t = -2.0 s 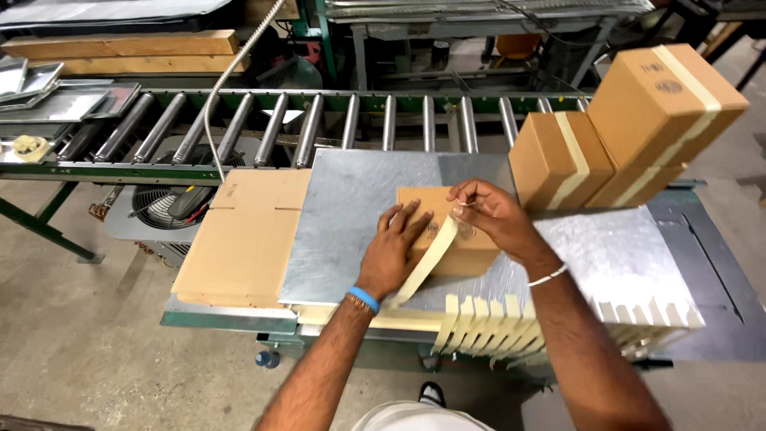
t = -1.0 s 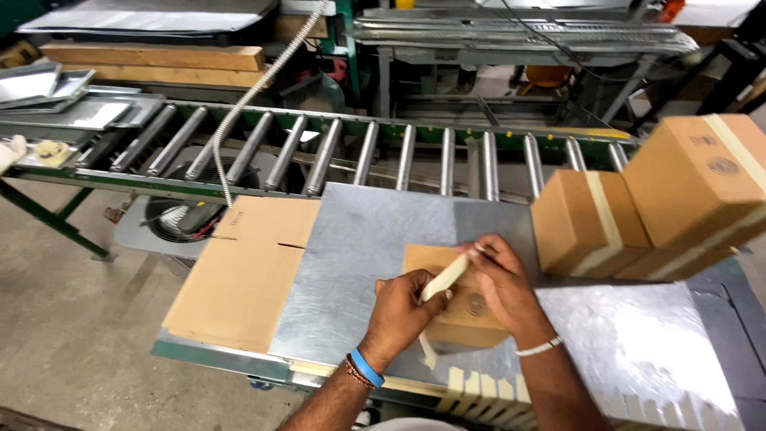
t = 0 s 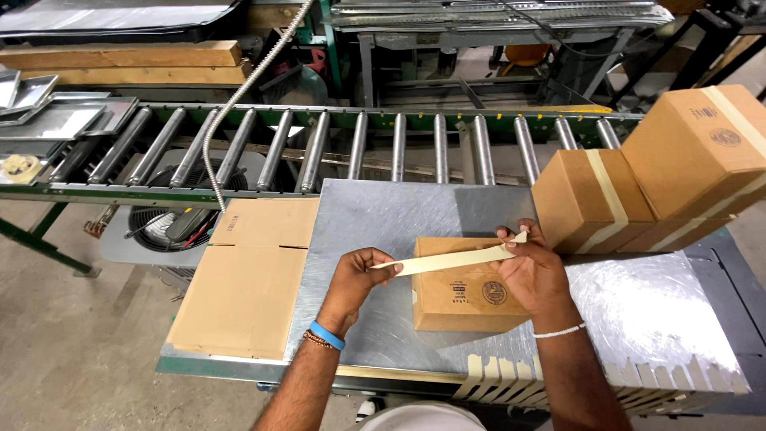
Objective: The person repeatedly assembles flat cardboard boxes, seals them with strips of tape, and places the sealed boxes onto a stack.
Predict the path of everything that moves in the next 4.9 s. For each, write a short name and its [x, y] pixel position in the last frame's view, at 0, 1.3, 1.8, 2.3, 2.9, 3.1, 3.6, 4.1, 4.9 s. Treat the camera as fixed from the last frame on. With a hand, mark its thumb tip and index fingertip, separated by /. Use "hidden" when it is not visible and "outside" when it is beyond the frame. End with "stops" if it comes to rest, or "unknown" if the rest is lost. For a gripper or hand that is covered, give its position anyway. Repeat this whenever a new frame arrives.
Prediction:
strip of beige masking tape: [450, 260] [469, 263] [467, 265] [466, 264] [474, 261] [480, 263] [483, 265] [484, 263] [484, 270]
left hand: [402, 273]/[398, 266] [412, 271]/[403, 278] [407, 300]/[417, 296] [420, 303]/[402, 272] [444, 299]/[420, 248] [444, 301]/[422, 247] [445, 285]/[433, 258] stops
right hand: [507, 246]/[525, 228] [517, 258]/[529, 236] [520, 254]/[527, 238] [519, 255]/[526, 236] [529, 252]/[537, 238] [556, 250]/[563, 247] [558, 255]/[563, 261] [557, 248]/[559, 253] [554, 263]/[558, 270]

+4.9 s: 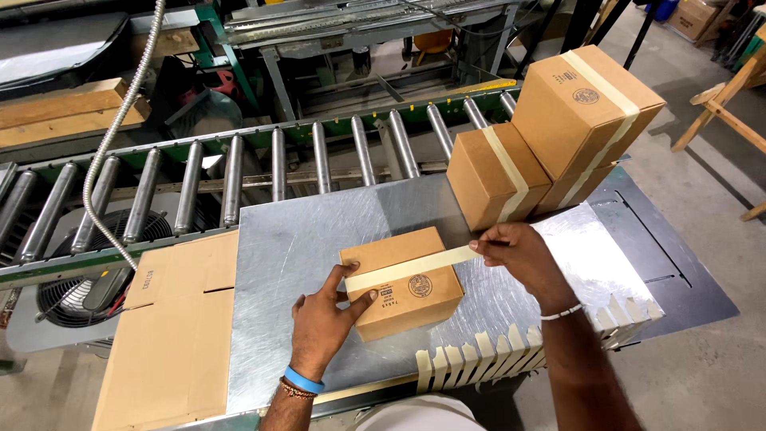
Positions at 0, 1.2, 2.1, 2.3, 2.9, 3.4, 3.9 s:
left hand: [374, 295]/[358, 273] [410, 304]/[414, 257] [377, 304]/[340, 268] [377, 305]/[341, 269] [371, 293]/[335, 262] [376, 272]/[354, 263] [387, 275]/[344, 286]
right hand: [471, 245]/[477, 250] [453, 268]/[451, 267] [452, 282]/[446, 272] [454, 282]/[446, 276] [474, 245]/[449, 251] [450, 252]/[457, 248] [441, 326]/[438, 257]

